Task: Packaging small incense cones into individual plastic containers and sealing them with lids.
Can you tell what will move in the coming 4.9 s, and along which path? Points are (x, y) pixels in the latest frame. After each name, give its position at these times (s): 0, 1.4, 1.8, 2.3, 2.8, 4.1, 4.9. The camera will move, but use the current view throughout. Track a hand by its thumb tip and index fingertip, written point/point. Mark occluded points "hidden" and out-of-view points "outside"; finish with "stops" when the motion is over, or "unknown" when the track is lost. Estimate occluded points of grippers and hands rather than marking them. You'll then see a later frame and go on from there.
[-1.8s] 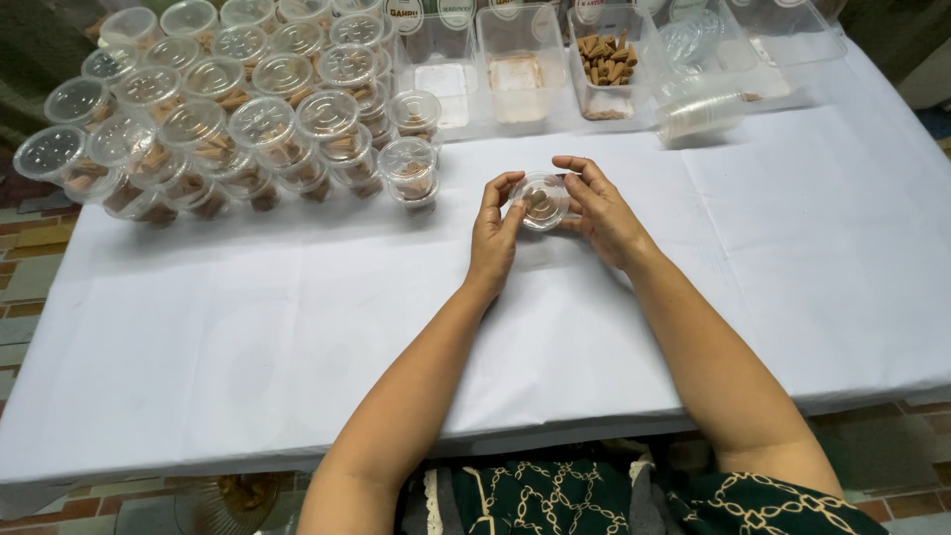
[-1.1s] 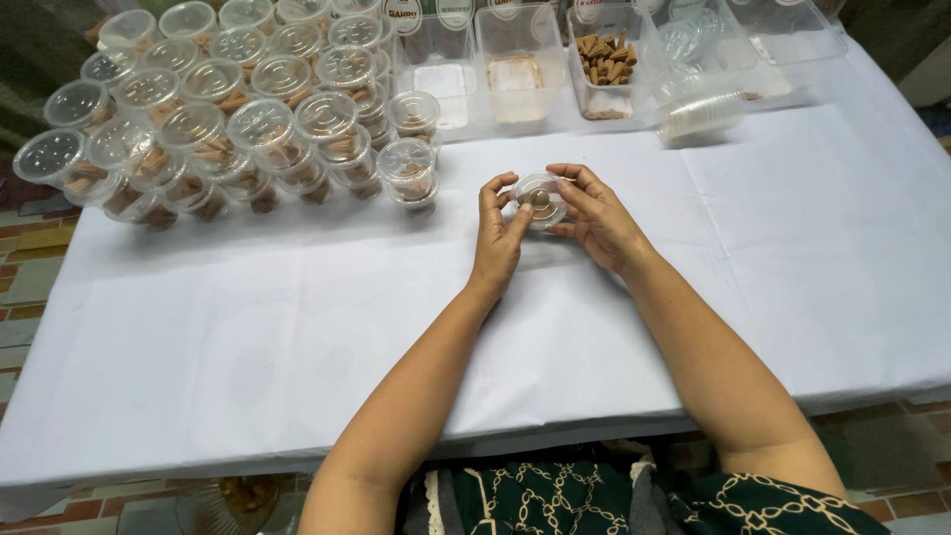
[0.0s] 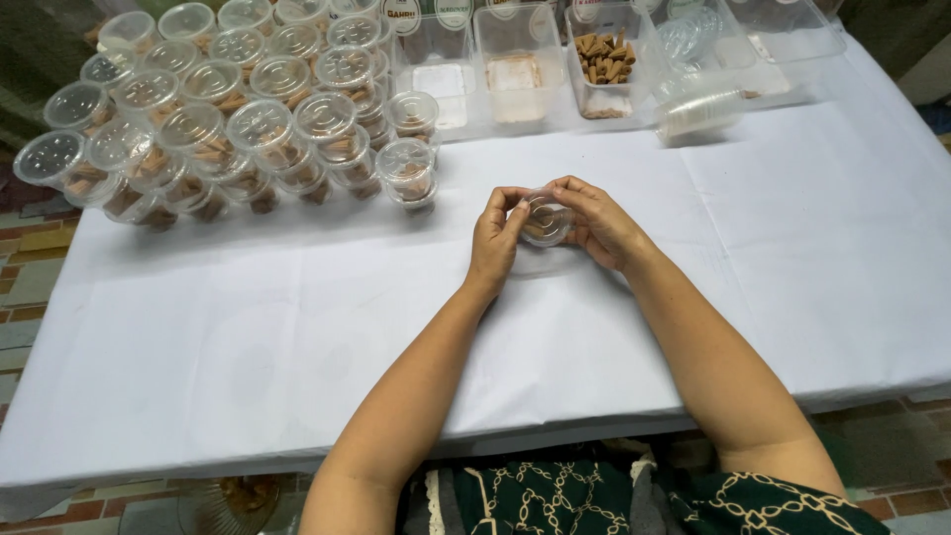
lidded clear cup of incense cones: (545, 221) (508, 158) (436, 78) (397, 83) stops
left hand: (526, 203)/(533, 195) (456, 192)/(474, 179) (465, 186)/(488, 180) (465, 183)/(491, 181) (472, 180)/(496, 179) (479, 181)/(507, 188) (486, 184)/(512, 192)
right hand: (552, 188)/(543, 194) (491, 184)/(510, 136) (418, 112)/(439, 64) (392, 117)/(407, 72) (533, 158)/(537, 135) (654, 134)/(693, 105) (644, 135)/(677, 98)

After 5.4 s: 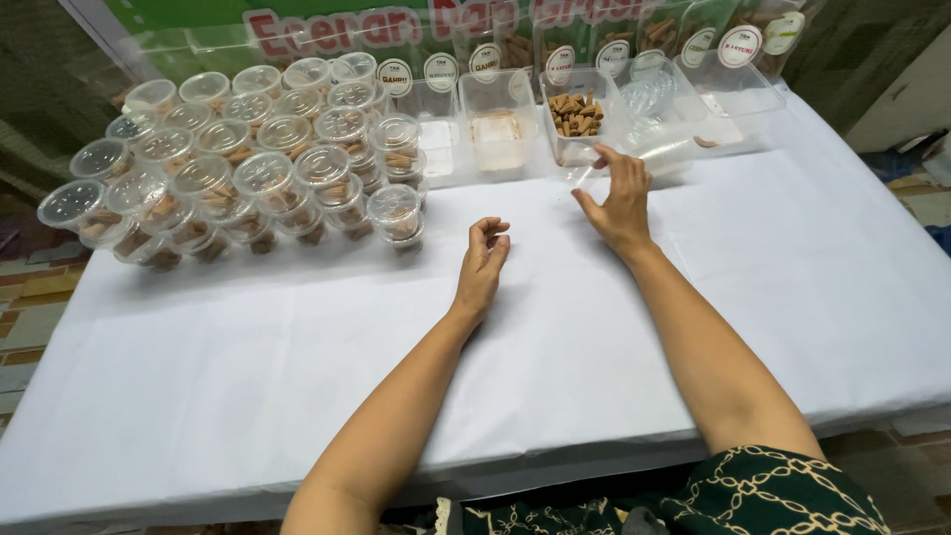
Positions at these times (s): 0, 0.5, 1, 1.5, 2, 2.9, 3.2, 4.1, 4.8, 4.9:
small clear plastic cup: (591, 181) (503, 242) (507, 237) (509, 238) (511, 235) (582, 168) (584, 169) (550, 181) stops
small bunch of brown incense cones: hidden hidden hidden hidden hidden hidden (570, 126) (570, 123) (546, 176) (548, 180)
left hand: (502, 235)/(497, 222) (524, 249)/(491, 211) (529, 255)/(491, 209) (527, 259)/(492, 214) (532, 251)/(494, 213) (602, 183)/(574, 151) (602, 184)/(577, 148) (569, 201)/(542, 160) stops
right hand: (575, 192)/(595, 148) (513, 269)/(496, 232) (532, 229)/(519, 223) (538, 231)/(521, 223) (553, 213)/(549, 197) (546, 110)/(554, 106) (567, 139)/(564, 133) (570, 134)/(566, 129) (545, 184)/(541, 184) (551, 155)/(545, 158)

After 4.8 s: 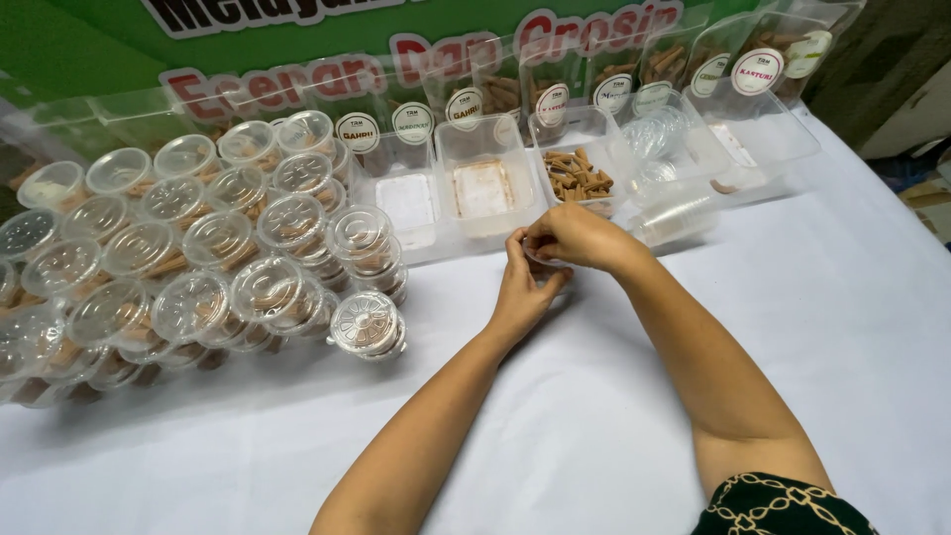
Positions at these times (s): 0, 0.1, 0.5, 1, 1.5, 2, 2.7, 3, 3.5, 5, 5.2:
small bunch of brown incense cones: (541, 247) (544, 254) (548, 261) (543, 258) (545, 261) stops
right hand: (541, 256)/(536, 256) (546, 224)/(539, 226) (605, 183)/(601, 179) (595, 174)/(590, 170) (559, 250)/(553, 242) (566, 194)/(563, 192) (578, 170)/(585, 193) (585, 165)/(596, 190) (565, 173)/(575, 206) (546, 245)/(546, 247) (569, 188)/(570, 191)

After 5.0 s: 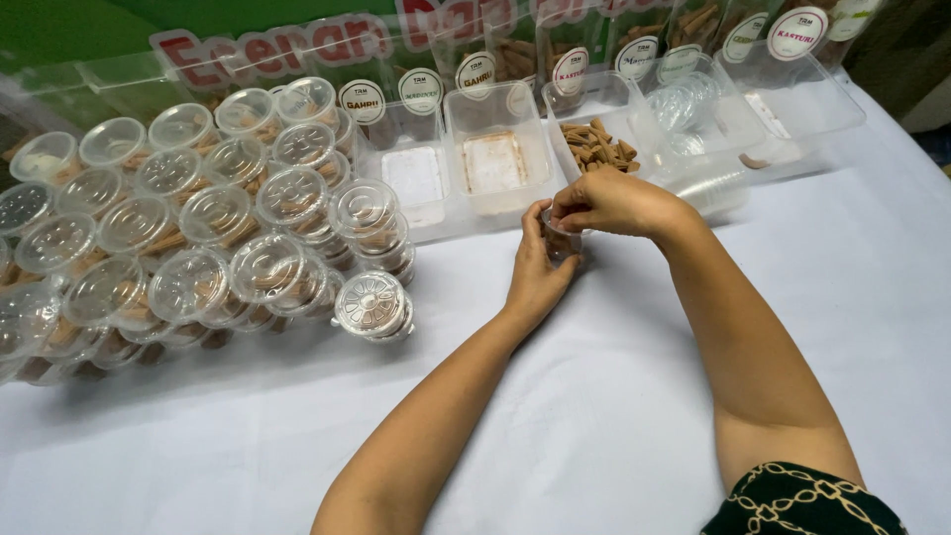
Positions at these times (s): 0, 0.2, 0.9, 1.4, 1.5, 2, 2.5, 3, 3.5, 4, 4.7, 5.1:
small clear plastic cup: (563, 236) (564, 235) (565, 233) (564, 232) (564, 232) (565, 230) (564, 229) (563, 227) (567, 230) (545, 235) (540, 304) (556, 315)
stack of clear plastic lids: (684, 104) (684, 104) (684, 104) (684, 104) (684, 104) (684, 104) (684, 104) (667, 91) (677, 62) (645, 270) (640, 293) (647, 305)
small bunch of brown incense cones: (563, 244) (564, 243) (563, 241) (563, 239) (564, 241) (562, 234) (560, 235) (559, 233) (561, 235) (542, 239) (536, 309) (554, 321)
left hand: (577, 259)/(551, 204) (580, 259)/(551, 204) (580, 259)/(550, 204) (579, 258)/(549, 202) (578, 257)/(549, 202) (577, 254)/(550, 202) (575, 254)/(549, 202) (574, 253)/(549, 199) (576, 255)/(550, 202) (564, 256)/(524, 208) (553, 327)/(525, 272) (573, 346)/(544, 276)
right hand: (560, 226)/(559, 229) (586, 165)/(587, 169) (581, 160)/(599, 187) (591, 181)/(591, 168) (577, 207)/(573, 193) (681, 119)/(663, 121) (694, 83)/(699, 67) (659, 121)/(672, 76) (692, 77)/(696, 41) (633, 230)/(649, 196) (629, 245)/(656, 219) (650, 231)/(654, 233)

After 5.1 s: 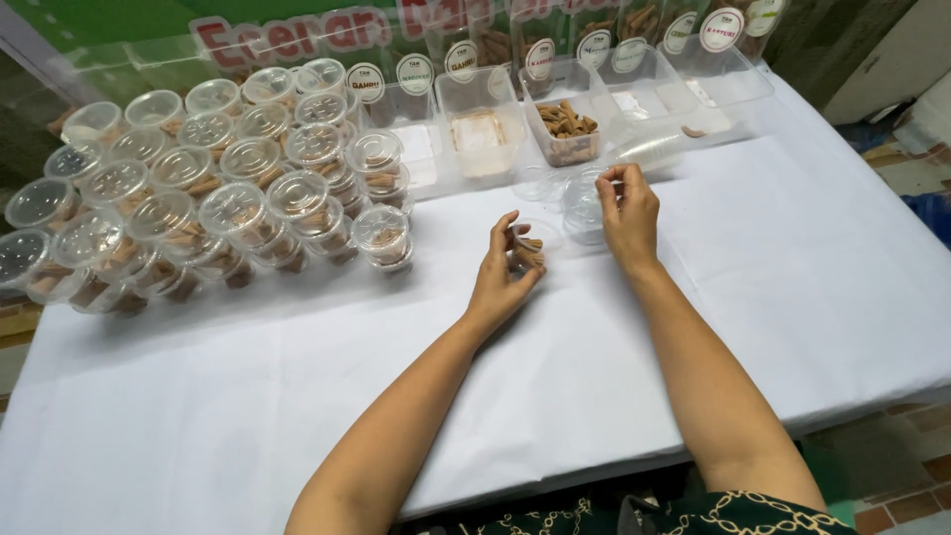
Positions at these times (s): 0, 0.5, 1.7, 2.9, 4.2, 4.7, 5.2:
small clear plastic cup: (529, 247) (528, 248) (513, 233) (514, 233) (521, 236) (532, 242) (533, 243)
round clear plastic lid: (591, 190) (530, 230) (517, 226) (514, 229) (521, 231) (532, 237) (533, 240)
small bunch of brown incense cones: (528, 253) (526, 252) (509, 233) hidden hidden hidden hidden
left hand: (544, 273)/(518, 214) (539, 268)/(505, 203) (517, 242)/(499, 229) (494, 233)/(494, 206) (512, 240)/(496, 222) (523, 245)/(506, 231) (524, 246)/(508, 225)
right hand: (602, 178)/(606, 180) (531, 231)/(528, 221) (537, 224)/(541, 211) (533, 221)/(516, 197) (535, 218)/(533, 205) (538, 217)/(536, 210) (536, 221)/(537, 212)

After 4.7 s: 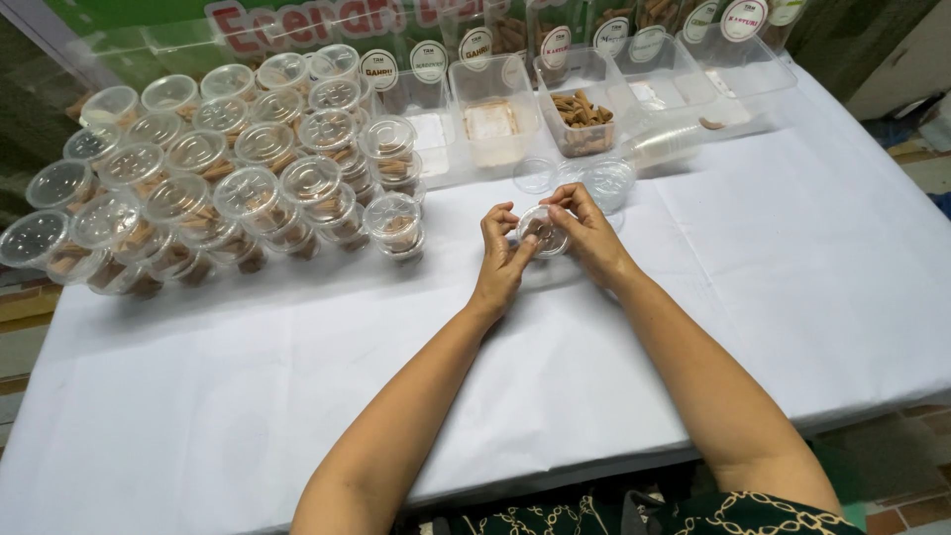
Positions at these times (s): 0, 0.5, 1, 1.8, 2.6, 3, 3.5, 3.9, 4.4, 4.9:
small clear plastic cup: (542, 233) (543, 235) (549, 241) (545, 242) (540, 254) (538, 253) (525, 239) (520, 221) (467, 201) (399, 194)
round clear plastic lid: (542, 229) (543, 232) (549, 238) (545, 237) (540, 248) (538, 249) (525, 236) (520, 217) (465, 195) (396, 187)
left hand: (533, 237)/(516, 222) (534, 238)/(518, 217) (531, 238)/(526, 223) (531, 234)/(521, 218) (522, 231)/(529, 223) (519, 229)/(533, 228) (498, 222)/(503, 211) (470, 222)/(488, 209) (478, 216)/(495, 209) (479, 214)/(483, 199)
right hand: (549, 209)/(547, 202) (547, 212)/(548, 204) (546, 213)/(549, 207) (542, 214)/(546, 213) (532, 228)/(535, 224) (528, 232)/(533, 228) (530, 237)/(532, 202) (531, 229)/(533, 205) (484, 200)/(481, 190) (419, 181)/(425, 177)

